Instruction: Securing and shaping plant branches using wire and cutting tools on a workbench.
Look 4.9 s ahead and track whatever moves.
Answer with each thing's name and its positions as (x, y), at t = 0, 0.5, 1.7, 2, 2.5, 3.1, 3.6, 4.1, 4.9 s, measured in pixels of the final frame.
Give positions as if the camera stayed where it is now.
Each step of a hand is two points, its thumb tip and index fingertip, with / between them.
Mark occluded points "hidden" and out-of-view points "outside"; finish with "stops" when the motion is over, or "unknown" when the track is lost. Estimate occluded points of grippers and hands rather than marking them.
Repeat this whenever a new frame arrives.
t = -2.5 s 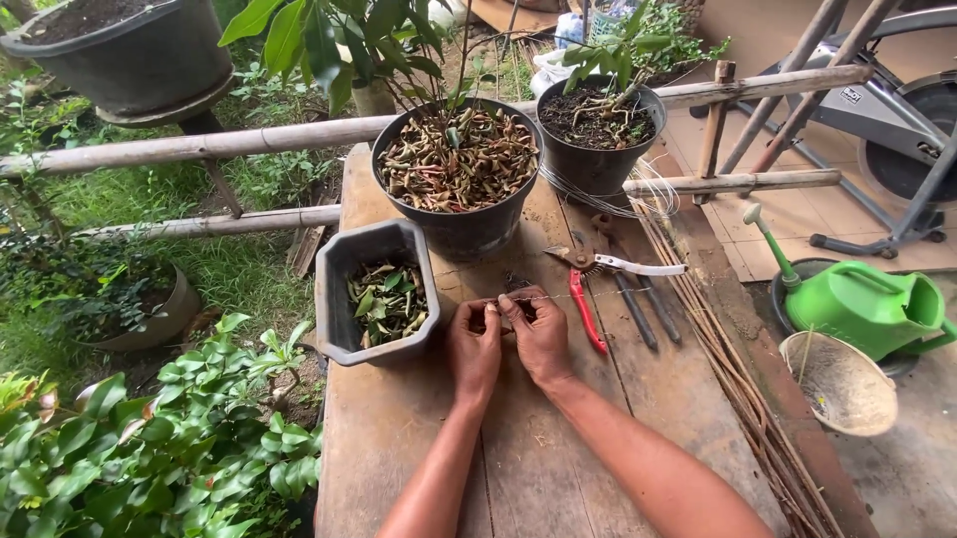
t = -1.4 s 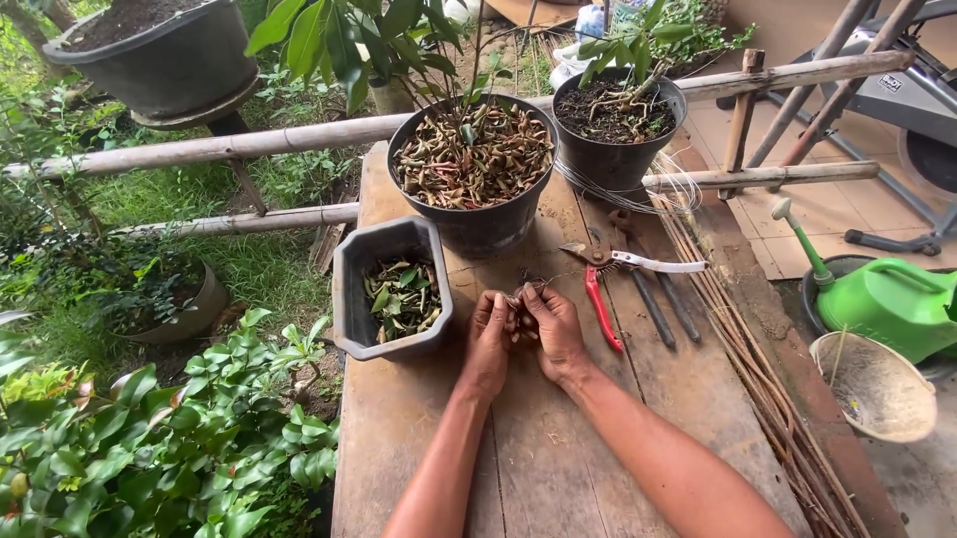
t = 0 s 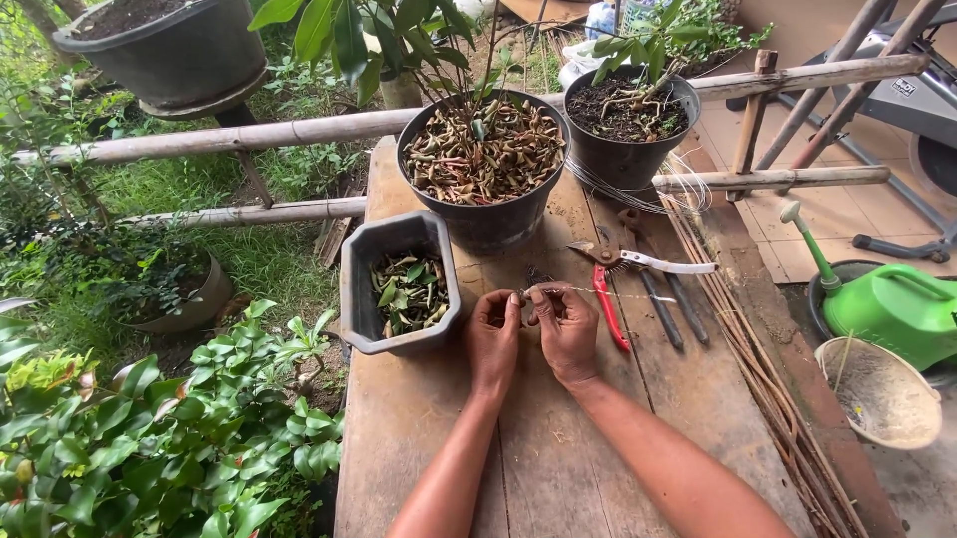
thin kinked silver wire piece: (592, 291) (590, 304) (580, 307) (590, 325) (582, 359) (574, 372) (578, 381) (582, 372) (563, 371)
left hand: (514, 297)/(514, 293) (512, 294)/(519, 298) (524, 293)/(522, 290) (516, 293)/(520, 294) (516, 293)/(521, 292) (508, 295)/(517, 303) (511, 297)/(514, 314) (503, 295)/(514, 308) (514, 296)/(517, 291)
right hand: (535, 288)/(533, 292) (531, 289)/(527, 295) (537, 284)/(537, 292) (521, 296)/(523, 303) (519, 298)/(527, 324) (516, 302)/(528, 331) stops

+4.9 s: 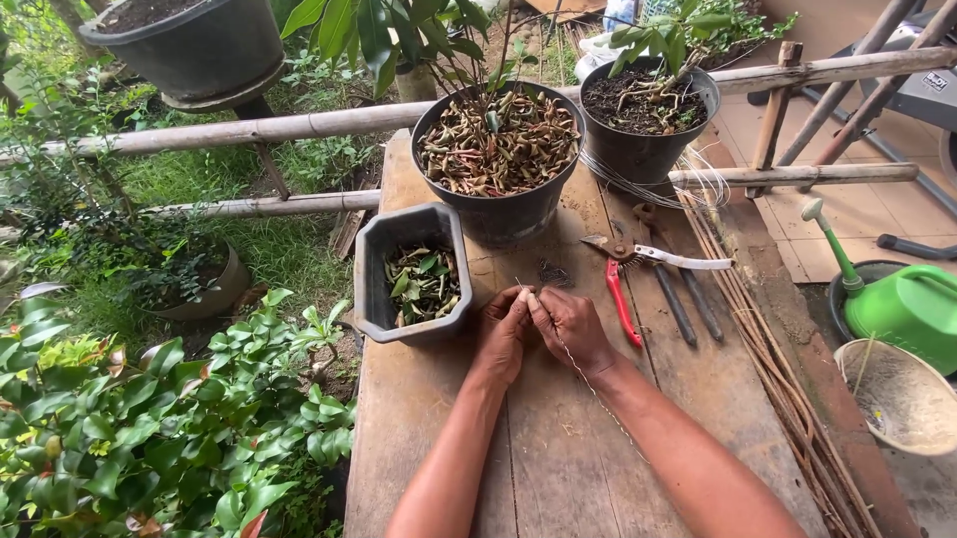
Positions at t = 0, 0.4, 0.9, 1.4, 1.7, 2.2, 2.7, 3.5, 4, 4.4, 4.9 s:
thin kinked silver wire piece: (574, 365) (568, 360) (559, 357) (594, 314) (604, 319) (610, 343) (603, 358) (593, 349) (603, 334) (616, 317) (602, 287)
right hand: (527, 298)/(546, 321) (523, 304)/(545, 326) (521, 301)/(537, 327) (547, 283)/(551, 322) (551, 285)/(553, 308) (531, 291)/(539, 321) (528, 298)/(543, 324) (530, 294)/(532, 327) (532, 296)/(548, 326) (537, 290)/(550, 317) (560, 273)/(555, 304)

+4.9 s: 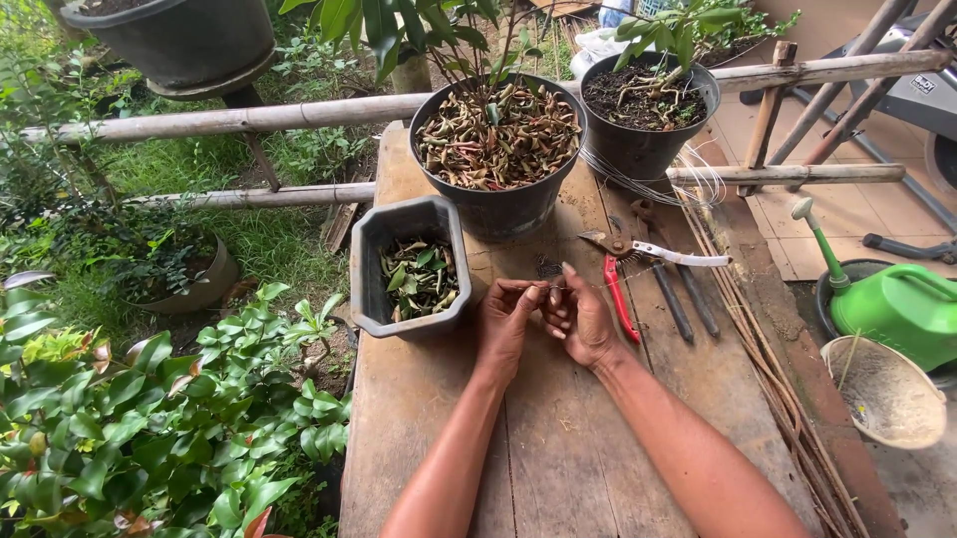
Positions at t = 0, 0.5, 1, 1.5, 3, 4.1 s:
thin kinked silver wire piece: (601, 284) (588, 279) (574, 280) stops
left hand: (537, 286)/(530, 282) (521, 280)/(513, 279) (520, 276)/(527, 276) (521, 278)/(530, 277) (510, 283)/(514, 280) (524, 285)/(524, 276)
right hand: (559, 269)/(553, 300) (542, 279)/(542, 278) (545, 275)/(541, 279) (554, 268)/(547, 276) (541, 277)/(541, 282) (539, 279)/(539, 287)

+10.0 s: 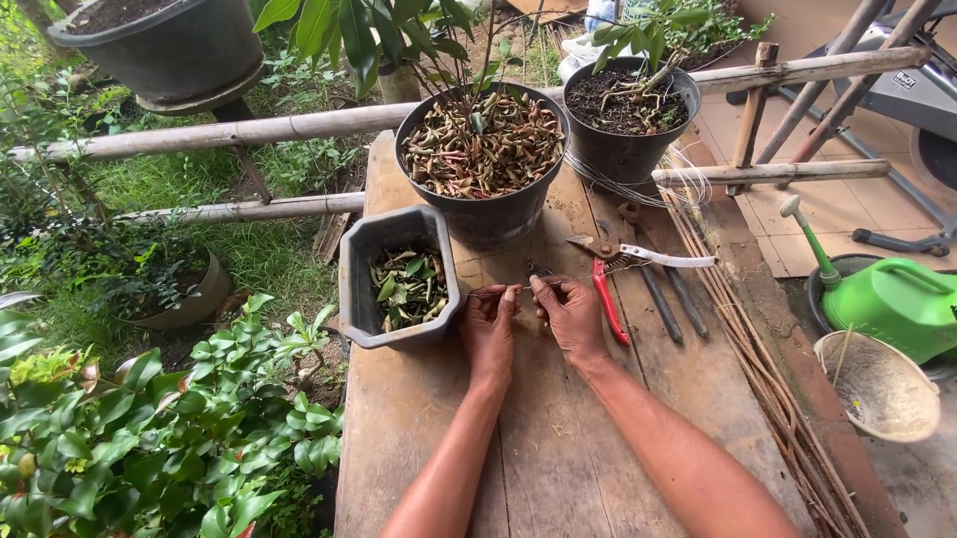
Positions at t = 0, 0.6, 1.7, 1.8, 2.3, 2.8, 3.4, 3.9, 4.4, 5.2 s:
left hand: (510, 290)/(502, 286) (511, 290)/(503, 287) (489, 283)/(503, 276) (485, 283)/(502, 276) (485, 282)/(502, 276) (491, 282)/(502, 278) (493, 284)/(504, 278) (488, 282)/(500, 278) (501, 283)/(512, 279) (500, 284)/(514, 280)
right hand: (531, 280)/(532, 288) (526, 283)/(533, 288) (531, 279)/(535, 286) (531, 279)/(535, 286) (537, 275)/(533, 289) (544, 272)/(531, 289) stops

